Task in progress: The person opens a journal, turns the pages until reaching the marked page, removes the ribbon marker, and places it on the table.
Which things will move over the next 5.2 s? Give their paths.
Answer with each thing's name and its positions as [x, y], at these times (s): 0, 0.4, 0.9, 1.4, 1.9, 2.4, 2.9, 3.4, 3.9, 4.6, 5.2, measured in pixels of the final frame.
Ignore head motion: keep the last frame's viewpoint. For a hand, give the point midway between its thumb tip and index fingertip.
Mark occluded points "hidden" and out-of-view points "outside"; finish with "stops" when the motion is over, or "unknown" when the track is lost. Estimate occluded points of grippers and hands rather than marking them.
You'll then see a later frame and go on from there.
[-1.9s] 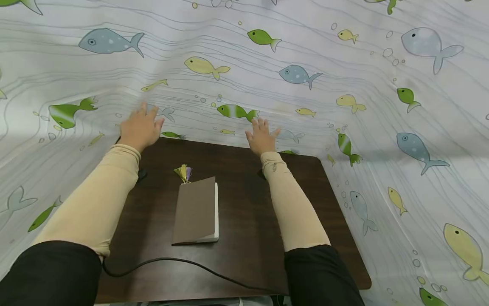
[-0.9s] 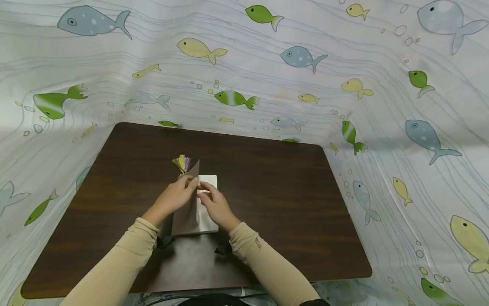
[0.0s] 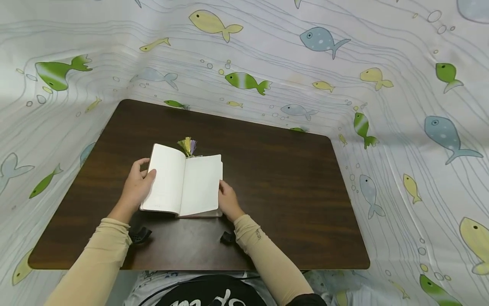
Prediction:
pale green bookmark with blue patterned ends: hidden hidden hidden [192, 183] [283, 184] [296, 181] [297, 189] stops
left hand: [145, 162] [142, 161] [151, 165] [146, 163] [147, 164] [152, 168] [152, 170] [150, 169] [150, 168] [144, 170] [141, 169]
right hand: [206, 183] [193, 182] [171, 178] [194, 178] [287, 181] [284, 178] [208, 193] [191, 184] [176, 192] [210, 187] [157, 201]

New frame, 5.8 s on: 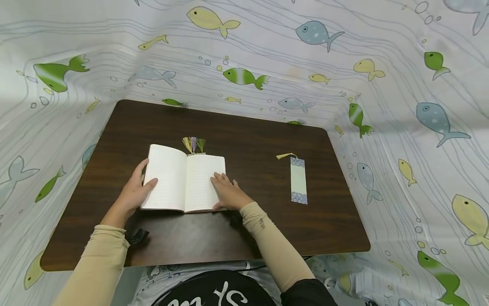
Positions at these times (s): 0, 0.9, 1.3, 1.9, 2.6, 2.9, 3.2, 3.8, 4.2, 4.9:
right hand: [204, 193] [196, 180] [167, 199] [210, 193] [199, 181] [171, 193] [173, 199] [212, 193] [212, 182] unknown

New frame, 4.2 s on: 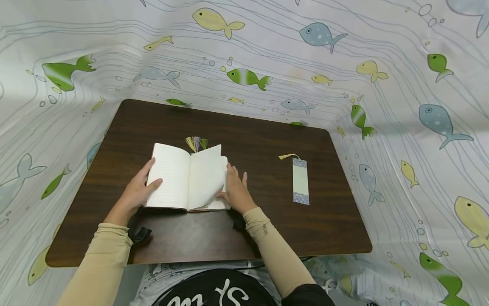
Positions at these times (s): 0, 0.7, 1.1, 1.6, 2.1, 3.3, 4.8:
yellow bookmark: hidden [199, 177] [197, 181] [251, 172] [276, 175] stops

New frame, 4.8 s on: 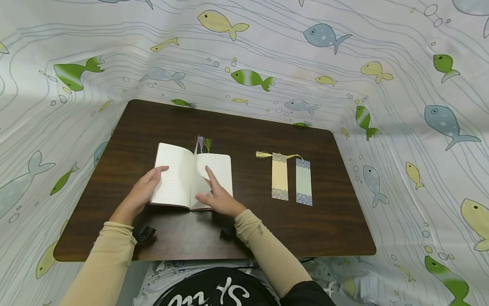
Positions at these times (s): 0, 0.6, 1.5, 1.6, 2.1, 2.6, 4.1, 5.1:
right hand: [195, 181] [213, 192] [196, 183] [188, 190] [188, 199] [219, 187] [219, 183] [213, 193]

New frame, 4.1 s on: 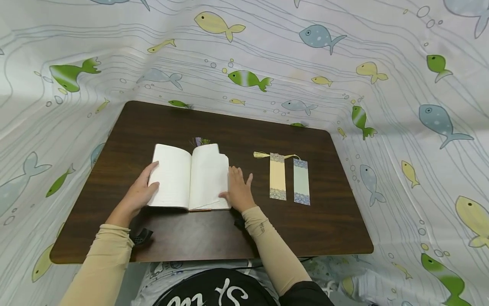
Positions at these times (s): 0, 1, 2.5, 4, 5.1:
red bookmark: hidden hidden hidden [209, 178] [252, 179]
right hand: [217, 183] [211, 194] [213, 191] [207, 178] [215, 190]

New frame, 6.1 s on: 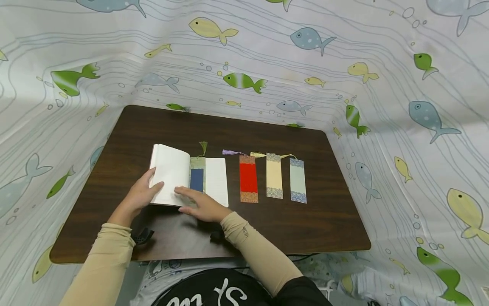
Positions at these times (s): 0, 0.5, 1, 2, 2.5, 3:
navy bookmark with green border: [197, 179] [197, 179] [197, 180] [207, 174] [270, 180] [325, 186]
right hand: [172, 200] [210, 192] [198, 194] [209, 170] unknown

